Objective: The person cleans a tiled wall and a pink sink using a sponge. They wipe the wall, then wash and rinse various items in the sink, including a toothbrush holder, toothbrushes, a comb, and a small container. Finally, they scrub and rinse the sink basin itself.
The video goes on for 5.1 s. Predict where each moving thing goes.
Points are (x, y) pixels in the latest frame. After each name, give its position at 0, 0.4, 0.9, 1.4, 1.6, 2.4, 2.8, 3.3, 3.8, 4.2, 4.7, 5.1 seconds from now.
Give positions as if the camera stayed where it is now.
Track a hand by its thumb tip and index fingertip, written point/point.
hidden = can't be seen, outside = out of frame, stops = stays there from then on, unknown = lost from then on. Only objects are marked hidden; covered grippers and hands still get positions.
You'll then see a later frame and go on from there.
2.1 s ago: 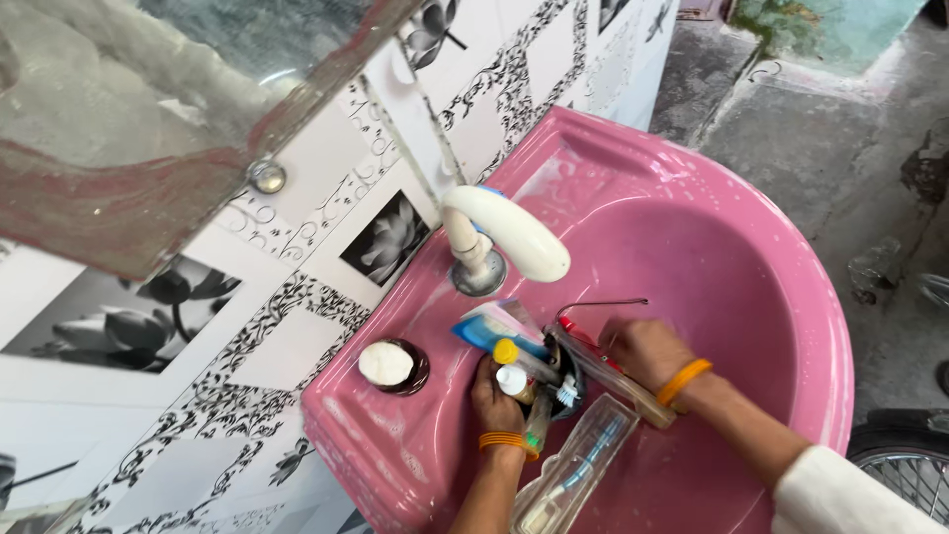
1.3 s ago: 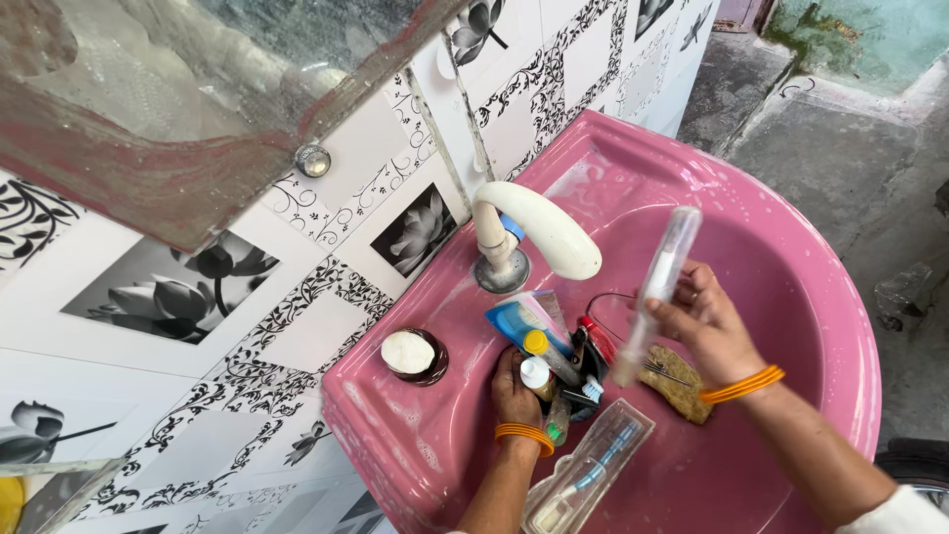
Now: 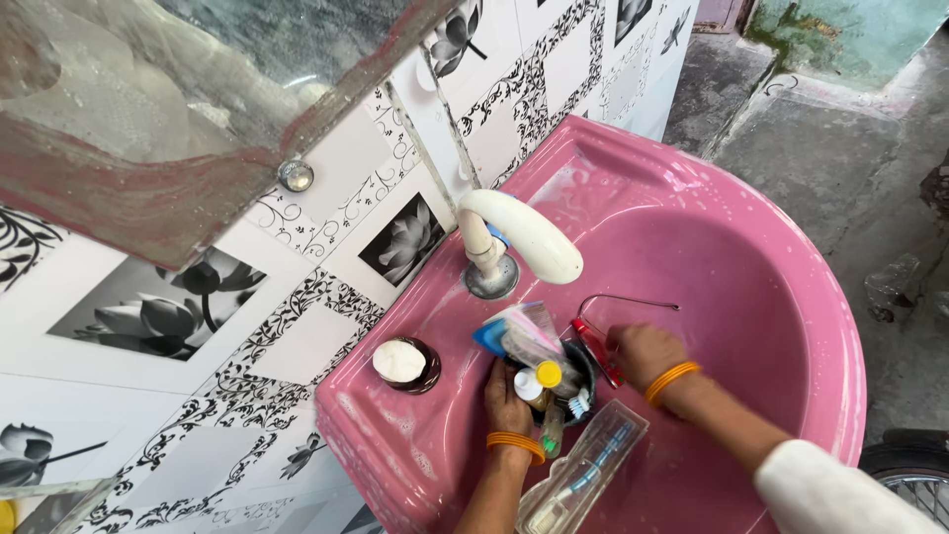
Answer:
dark plastic toothbrush holder with toiletries: (550, 386) (547, 382) (553, 377) (544, 375) (552, 373) (565, 380) (546, 388) (550, 385) (554, 382) (558, 348) outside outside
red toothpaste tube: (596, 350) (603, 339) (613, 385) (594, 358) (613, 319) (582, 369) (582, 369) (582, 369) (582, 369) (582, 369) (582, 369) hidden
blue toothbrush in clear packaging: (586, 469) (586, 469) (586, 469) (586, 469) (586, 469) (586, 469) (572, 484) (615, 425) (612, 428) hidden hidden hidden
left hand: (511, 361)/(523, 345) (507, 362)/(518, 344) (512, 357)/(523, 344) (506, 354)/(516, 338) (508, 350)/(520, 338) (526, 352)/(542, 348) (507, 359)/(517, 347) (512, 361)/(516, 343) (511, 370)/(512, 350) (492, 356)/(484, 335) outside outside
right hand: (613, 354)/(618, 345) (626, 348)/(631, 343) (588, 339)/(588, 338) (603, 355)/(601, 341) (612, 305)/(623, 280) (651, 323)/(645, 316) (625, 458)/(597, 421) (667, 388)/(665, 369) (655, 405)/(626, 360) (535, 410)/(530, 317) outside/(159, 485) outside

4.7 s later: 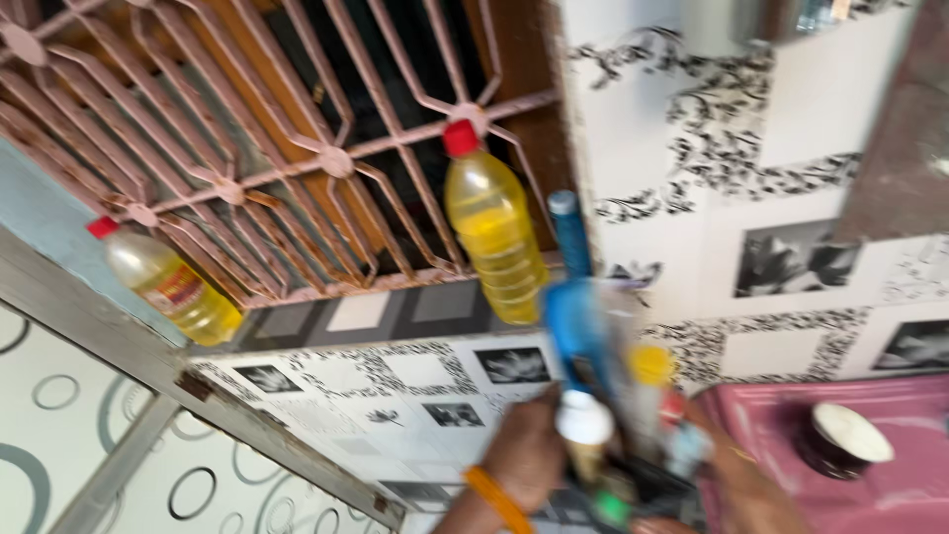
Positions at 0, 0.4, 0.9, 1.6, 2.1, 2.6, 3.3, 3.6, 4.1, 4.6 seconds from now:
dark plastic toothbrush holder with toiletries: (630, 475) (414, 320) (425, 288) (445, 289) stops
blue toothbrush in clear packaging: hidden hidden hidden outside outside outside outside (606, 451) (341, 374) (261, 299)
left hand: (564, 414)/(588, 408) (374, 284)/(398, 270) (395, 255)/(405, 249) (425, 257)/(388, 214) outside outside (781, 464)/(784, 429) (594, 358)/(607, 326) (347, 306)/(347, 274) (277, 317)/(280, 298)
right hand: (648, 524)/(674, 401) (420, 336)/(460, 260) (449, 317)/(460, 258) (570, 405)/(569, 371) outside outside outside/(793, 492) (661, 470)/(647, 429) (442, 395)/(453, 341) (333, 313)/(339, 285)

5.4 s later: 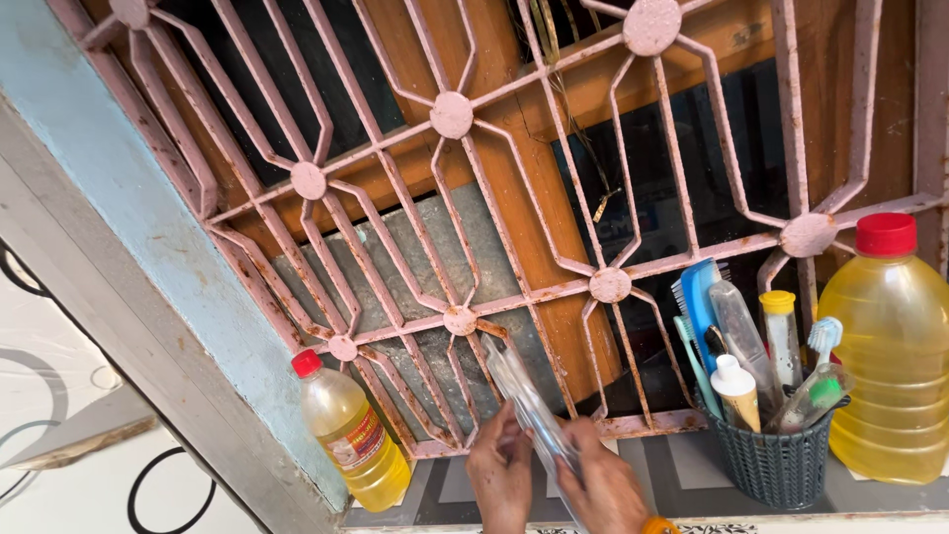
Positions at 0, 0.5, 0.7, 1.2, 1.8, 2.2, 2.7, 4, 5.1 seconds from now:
blue toothbrush in clear packaging: (531, 408) (565, 414) (629, 458) (627, 449) (640, 464) (646, 472) (657, 484) stops
small dark jar with white top: outside outside outside outside outside outside outside (433, 489) hidden
left hand: (525, 432)/(510, 399) (499, 421)/(496, 406) (506, 431)/(499, 421) (598, 486)/(598, 478) outside outside outside (455, 514)/(432, 508) outside/(655, 526)
right hand: (562, 462)/(567, 434) (615, 458)/(595, 432) (648, 480)/(626, 461) (679, 482)/(652, 463) outside outside outside (456, 520)/(456, 466) outside

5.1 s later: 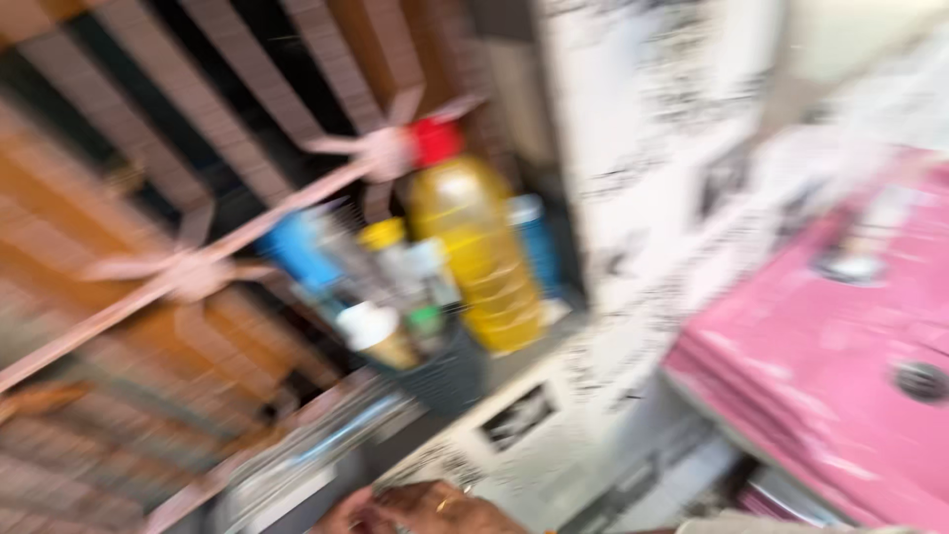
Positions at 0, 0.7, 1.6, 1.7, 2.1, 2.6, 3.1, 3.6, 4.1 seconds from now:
U-shaped metal tongue cleaner: (847, 312) (847, 312) (807, 376) (790, 363) (812, 376) (797, 366) (784, 362) (725, 286) (434, 360)
U-shaped metal tongue cleaner: hidden outside (940, 344) (937, 353) (918, 361) (866, 360) (887, 364) (787, 298) (544, 350)
left hand: (367, 485)/(353, 481) (836, 334)/(838, 318) (816, 325)/(829, 334) (814, 327)/(828, 337) (834, 333)/(858, 352) (836, 344)/(858, 359) (816, 334)/(831, 347) (764, 274)/(764, 284) (443, 364)/(472, 370)
right hand: (406, 533)/(374, 489) (868, 352)/(850, 319) (934, 361)/(931, 353) (948, 370)/(945, 355) (933, 376)/(942, 374) (871, 370)/(870, 359) (882, 367)/(882, 365) (760, 307)/(744, 292) (478, 339)/(454, 338)

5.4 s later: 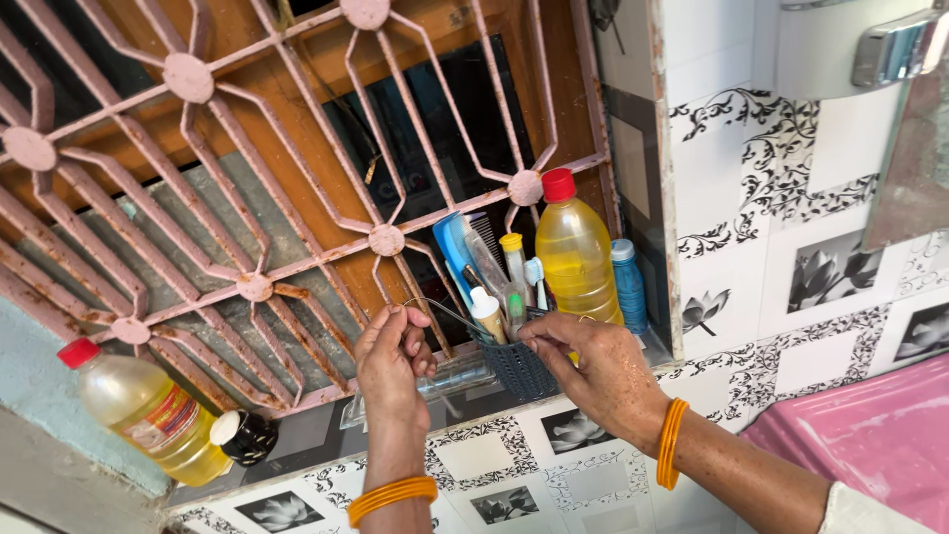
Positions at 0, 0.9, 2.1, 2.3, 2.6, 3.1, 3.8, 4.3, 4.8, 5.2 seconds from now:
left hand: (400, 312)/(420, 329) (621, 395)/(622, 396) outside outside outside (903, 514)/(867, 468) outside outside outside outside
right hand: (536, 348)/(526, 335) (645, 462)/(639, 448) outside outside outside outside outside outside outside outside

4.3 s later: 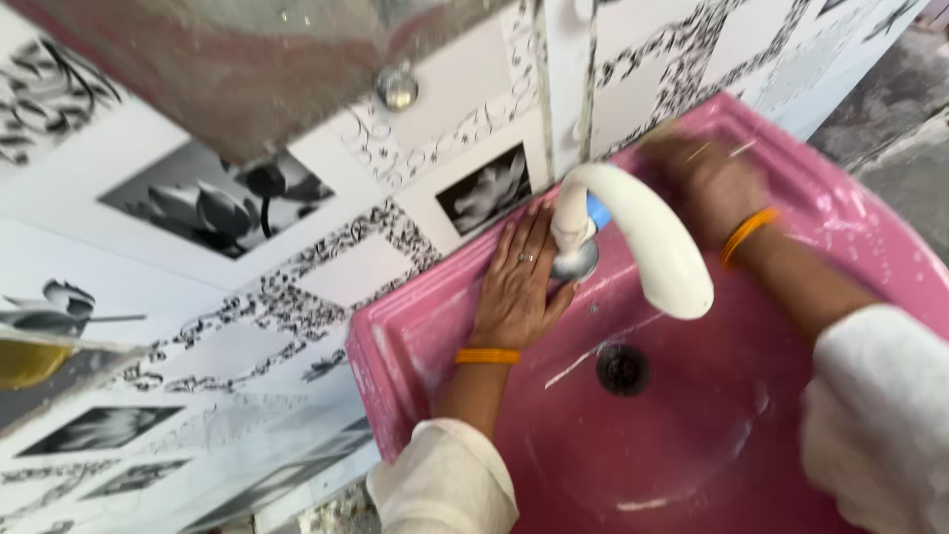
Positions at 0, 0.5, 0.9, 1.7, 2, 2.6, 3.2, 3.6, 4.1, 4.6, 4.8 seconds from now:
worn yellow-brown sponge: (663, 148) (698, 163) (618, 245) (442, 321) (505, 295) (385, 337) (350, 447) (317, 401) (357, 388) (416, 495) outside
left hand: (572, 286)/(549, 215) (573, 290)/(549, 217) (568, 284)/(551, 222) (430, 345)/(410, 298) (430, 344)/(410, 299) (330, 359)/(342, 316) (276, 420)/(320, 356) (256, 436)/(304, 377) (325, 424)/(345, 354) (434, 447)/(440, 411) outside/(483, 513)
right hand: (656, 192)/(641, 159) (680, 198)/(675, 167) (629, 283)/(620, 235) (484, 338)/(478, 327) (531, 324)/(517, 300) (433, 363)/(401, 327) (408, 440)/(373, 430) (379, 424)/(342, 384) (401, 435)/(386, 392) outside/(434, 473) outside

